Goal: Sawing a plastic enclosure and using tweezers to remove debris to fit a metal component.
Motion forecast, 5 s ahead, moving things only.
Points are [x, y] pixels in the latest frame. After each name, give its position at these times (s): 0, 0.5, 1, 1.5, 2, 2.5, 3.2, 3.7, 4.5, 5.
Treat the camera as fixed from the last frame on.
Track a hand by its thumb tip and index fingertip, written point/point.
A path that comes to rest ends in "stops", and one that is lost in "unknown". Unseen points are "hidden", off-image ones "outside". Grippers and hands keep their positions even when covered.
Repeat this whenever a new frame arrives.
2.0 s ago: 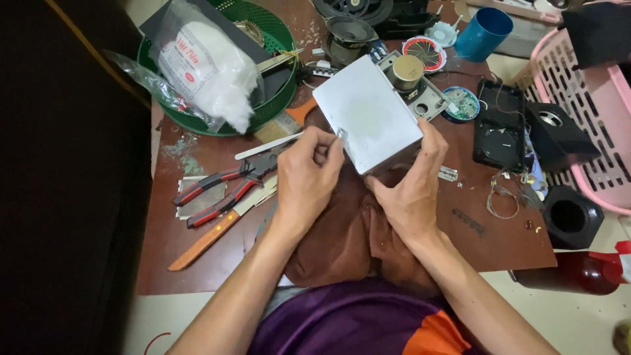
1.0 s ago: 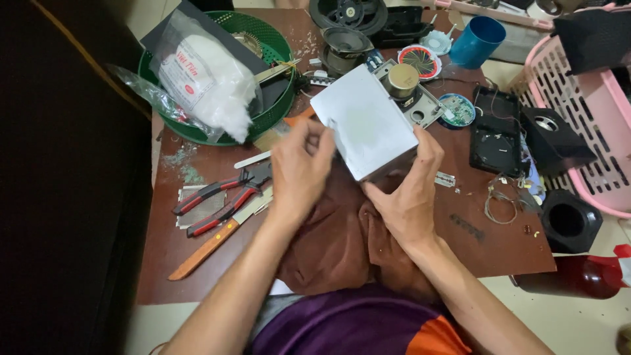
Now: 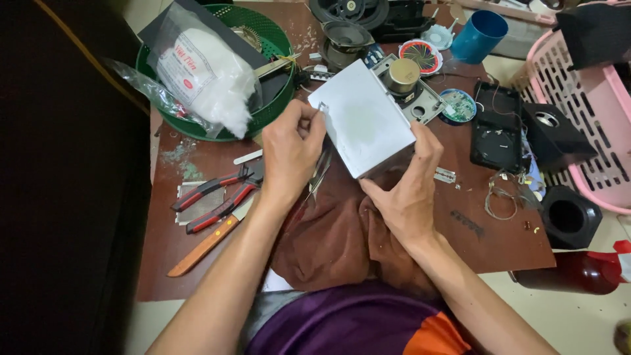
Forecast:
light grey plastic enclosure: [362, 120] [364, 118] [360, 120] [362, 119] [361, 119] [363, 118] [369, 119] [360, 114] [367, 136] [386, 132]
small piece of sandpaper: [322, 108] [338, 133] [321, 111] [329, 125] [314, 118] [328, 126] [332, 129] [333, 140] [298, 105] [311, 93]
left hand: [318, 118]/[319, 120] [336, 143]/[336, 146] [319, 118]/[317, 121] [328, 136]/[328, 138] [315, 126]/[315, 126] [327, 132]/[326, 133] [330, 138]/[333, 138] [335, 144]/[339, 148] [293, 107]/[307, 114] [312, 100]/[316, 101]
right hand: [362, 177]/[415, 119] [363, 172]/[416, 118] [360, 175]/[413, 118] [362, 174]/[414, 119] [361, 174]/[414, 118] [361, 174]/[415, 119] [342, 181]/[408, 122] [359, 154]/[397, 103] [331, 187]/[427, 120] [348, 181]/[421, 123]

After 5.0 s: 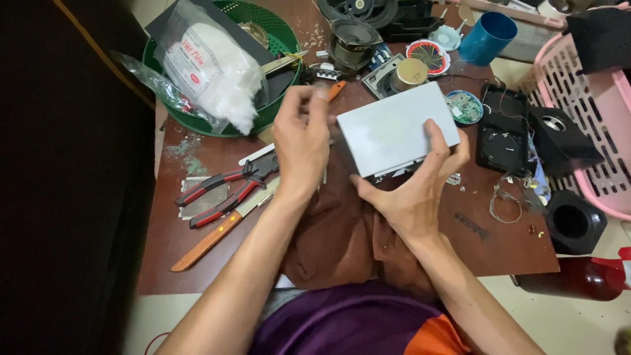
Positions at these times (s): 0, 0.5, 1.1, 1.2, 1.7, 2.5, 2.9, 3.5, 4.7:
small piece of sandpaper: [321, 89] [333, 113] [341, 126] [339, 126] [337, 120] [347, 142] [347, 142] [358, 151] [340, 110]
left hand: [322, 97]/[325, 98] [330, 120]/[329, 121] [337, 135]/[332, 134] [338, 134]/[330, 137] [334, 131]/[329, 130] [344, 153]/[340, 148] [345, 151]/[340, 149] [352, 160]/[347, 160] [335, 119]/[330, 119]

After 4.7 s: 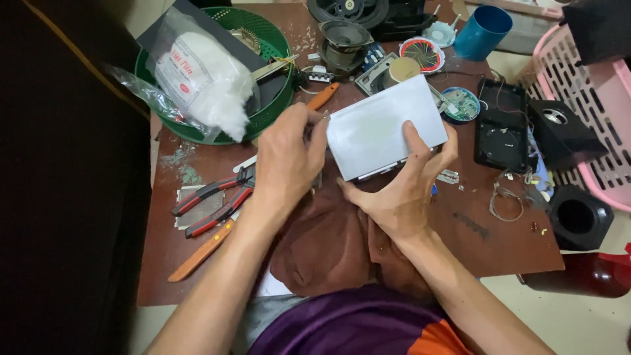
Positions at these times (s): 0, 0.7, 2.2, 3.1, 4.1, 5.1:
light grey plastic enclosure: [386, 129] [387, 128] [376, 138] [356, 133] [359, 141] [388, 94]
black speaker grille panel: [389, 75] [389, 75] [389, 75] [397, 87] [442, 104] [497, 112]
small piece of sandpaper: [326, 115] [332, 120] [302, 158] [288, 148] [291, 152] [361, 106]
left hand: [322, 125]/[317, 125] [329, 130]/[323, 130] [307, 163]/[310, 167] [294, 152]/[294, 157] [293, 156]/[293, 163] [372, 110]/[372, 114]
right hand: [345, 178]/[410, 125] [346, 176]/[409, 124] [382, 172]/[424, 153] [396, 139]/[420, 97] [527, 80]/[483, 89] [568, 129]/[538, 101]

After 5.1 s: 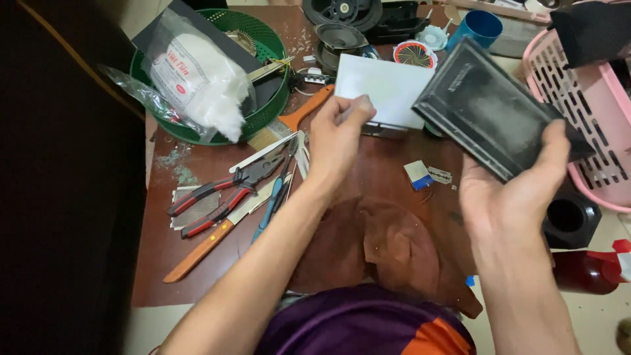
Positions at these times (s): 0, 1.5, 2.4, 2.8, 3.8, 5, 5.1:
light grey plastic enclosure: [383, 93] [393, 76] stops
black speaker grille panel: [488, 110] [384, 172] [382, 171] [380, 169] [359, 171] [347, 169] [348, 167]
small piece of sandpaper: [355, 105] [341, 133] [347, 145] [348, 125] [310, 123] [320, 137] [320, 139]
left hand: [366, 109]/[366, 113] [342, 137]/[346, 133] [353, 150]/[341, 152] [347, 131]/[343, 132] [313, 129]/[315, 116] [318, 141]/[312, 147] [317, 144]/[313, 150]
right hand: [558, 128]/[529, 101] [372, 142]/[383, 122] [364, 138]/[377, 126] [362, 136]/[378, 125] [355, 131]/[358, 116] [337, 166]/[348, 127] [338, 166]/[348, 126]

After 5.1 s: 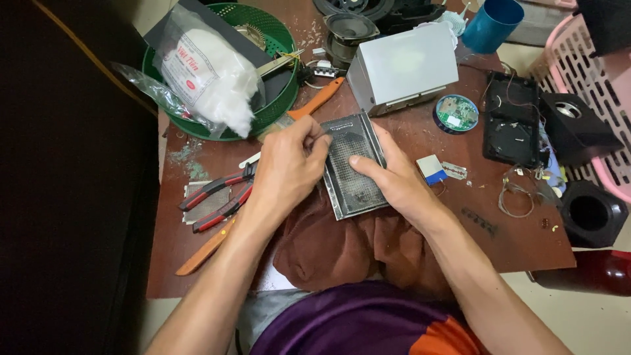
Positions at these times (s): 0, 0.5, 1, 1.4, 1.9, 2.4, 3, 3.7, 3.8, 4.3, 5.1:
small piece of sandpaper: [326, 136] [323, 138] [321, 126] [321, 130] [319, 125] [318, 130] [320, 126] [318, 128] [320, 128] [320, 133] [318, 127]
left hand: [323, 141]/[320, 147] [324, 145]/[320, 146] [319, 133]/[315, 136] [319, 136]/[316, 142] [315, 129]/[311, 135] [318, 136]/[314, 141] [318, 132]/[314, 137] [316, 134]/[311, 139] [317, 134]/[311, 141] [318, 139]/[312, 144] [316, 133]/[308, 141]

